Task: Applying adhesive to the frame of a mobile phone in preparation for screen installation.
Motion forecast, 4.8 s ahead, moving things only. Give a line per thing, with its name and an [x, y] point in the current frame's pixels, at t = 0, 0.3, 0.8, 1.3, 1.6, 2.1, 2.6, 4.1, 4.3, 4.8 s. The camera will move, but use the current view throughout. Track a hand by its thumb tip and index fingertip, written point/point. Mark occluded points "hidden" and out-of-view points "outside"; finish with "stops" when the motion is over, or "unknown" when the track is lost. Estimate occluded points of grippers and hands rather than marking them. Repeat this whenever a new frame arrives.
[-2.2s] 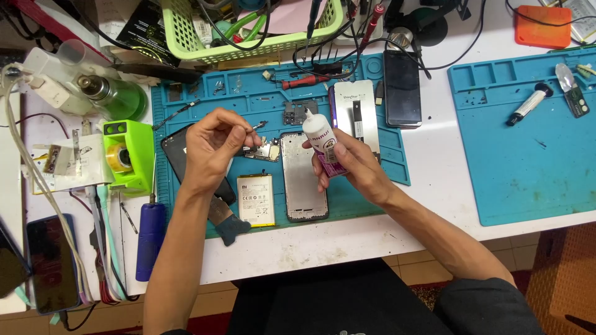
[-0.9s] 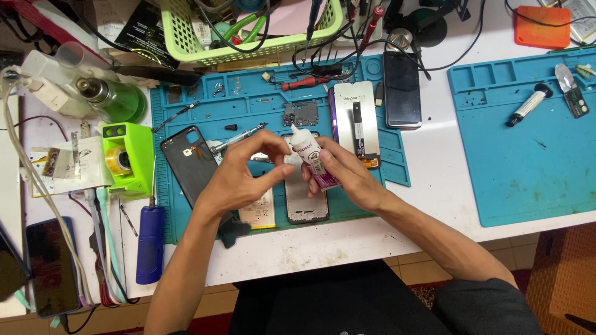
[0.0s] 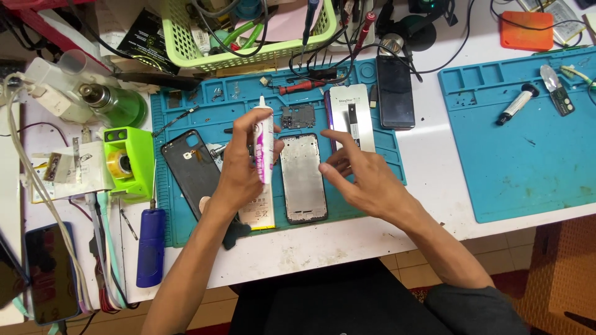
white and purple glue tube: [264, 147] [265, 150] [266, 154] [252, 155] [225, 139] [233, 142] [226, 152] [233, 164] [232, 163] [231, 159]
left hand: [279, 143]/[266, 111] [283, 159]/[277, 116] [285, 168]/[283, 123] [274, 161]/[277, 117] [253, 132]/[266, 109] [243, 134]/[268, 123] [234, 143]/[254, 137] [248, 159]/[247, 142] [244, 159]/[248, 144] [242, 151]/[246, 141]
right hand: [323, 169]/[322, 134] [326, 187]/[331, 143] [320, 192]/[336, 138] [309, 177]/[303, 158] [304, 164]/[294, 150] [301, 149]/[290, 137] [292, 157]/[288, 146] [291, 166]/[285, 158] stops

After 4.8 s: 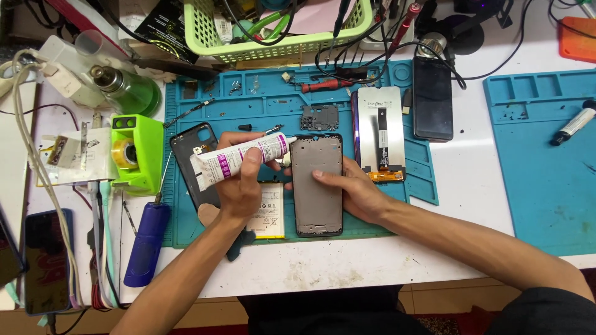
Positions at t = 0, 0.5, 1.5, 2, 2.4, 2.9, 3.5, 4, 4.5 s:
left hand: [253, 150]/[258, 139] [249, 147]/[255, 135] [250, 148]/[256, 136] [247, 147]/[254, 135] [247, 146]/[255, 135] [244, 145]/[252, 135] stops

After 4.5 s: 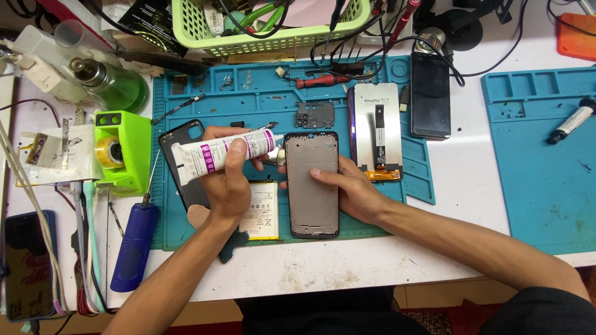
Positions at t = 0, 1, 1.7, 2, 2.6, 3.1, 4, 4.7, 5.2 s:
right hand: [306, 169]/[292, 156] [331, 150]/[295, 140] [328, 152]/[295, 147] [328, 150]/[296, 142] stops

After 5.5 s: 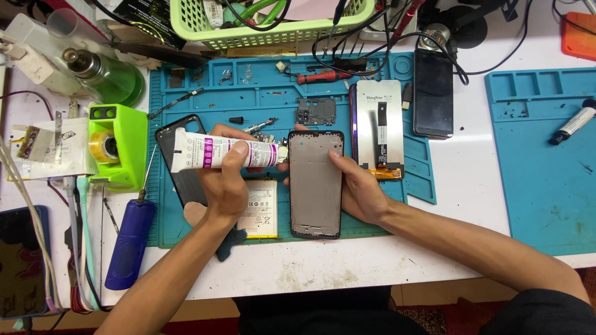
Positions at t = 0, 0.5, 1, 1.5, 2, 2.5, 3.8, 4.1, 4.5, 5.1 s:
white and purple glue tube: [226, 153] [227, 154] [227, 154] [228, 155] [226, 154] [226, 153] [221, 148] [197, 132] [220, 111] [250, 119]
phone frame with grey metal plate: [316, 184] [315, 184] [315, 184] [315, 184] [316, 184] [316, 184] [315, 184] [300, 184] [326, 153] [340, 145]
left hand: [243, 146]/[251, 142] [248, 150]/[255, 151] [246, 149]/[254, 148] [246, 148]/[254, 148] [244, 147]/[253, 146] [244, 147]/[254, 147] [234, 138]/[244, 132] [200, 119]/[213, 105] [224, 106]/[252, 112] [250, 112]/[272, 118]
right hand: [331, 149]/[298, 140] [330, 146]/[300, 141] [332, 147]/[300, 141] [332, 152]/[298, 141] [333, 152]/[300, 142] [333, 146]/[299, 141] [329, 148]/[298, 141] [297, 210]/[282, 192] [339, 142]/[310, 138] [341, 149]/[318, 148]

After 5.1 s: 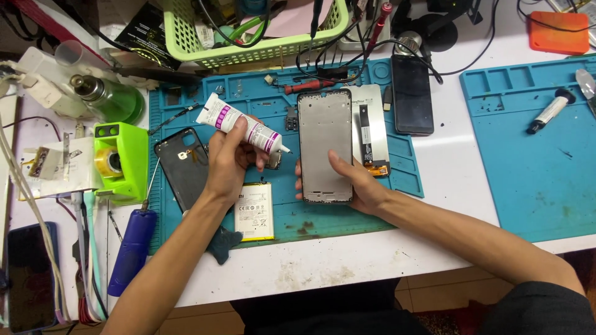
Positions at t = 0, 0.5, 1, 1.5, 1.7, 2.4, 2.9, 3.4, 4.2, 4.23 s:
white and purple glue tube: [241, 127] [234, 133] [235, 135] [234, 133] [234, 134] [232, 132] [232, 133] [229, 132] stops
phone frame with grey metal plate: [326, 146] [309, 142] stops
left hand: [240, 120]/[262, 126] [228, 124]/[250, 128] [239, 126]/[256, 133] [239, 124]/[254, 134] [240, 125]/[256, 134] [236, 126]/[253, 128] [236, 127]/[252, 128] [232, 127]/[246, 123] stops
right hand: [327, 148]/[307, 150] [346, 123]/[283, 146] [354, 120]/[286, 146] stops

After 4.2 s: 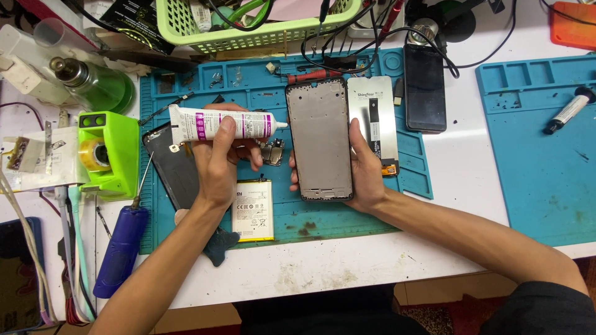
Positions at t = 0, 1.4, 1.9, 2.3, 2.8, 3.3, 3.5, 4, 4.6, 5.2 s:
white and purple glue tube: [223, 124] [223, 126] [228, 128] [228, 128] [224, 125] [226, 126] [228, 128] [234, 132] [243, 138] [238, 136]
left hand: [226, 120]/[242, 113] [228, 123]/[243, 114] [232, 123]/[246, 117] [231, 123]/[246, 118] [229, 122]/[242, 113] [231, 122]/[247, 114] [233, 124]/[249, 117] [243, 125]/[259, 125] [258, 135]/[267, 139] [252, 132]/[263, 136]

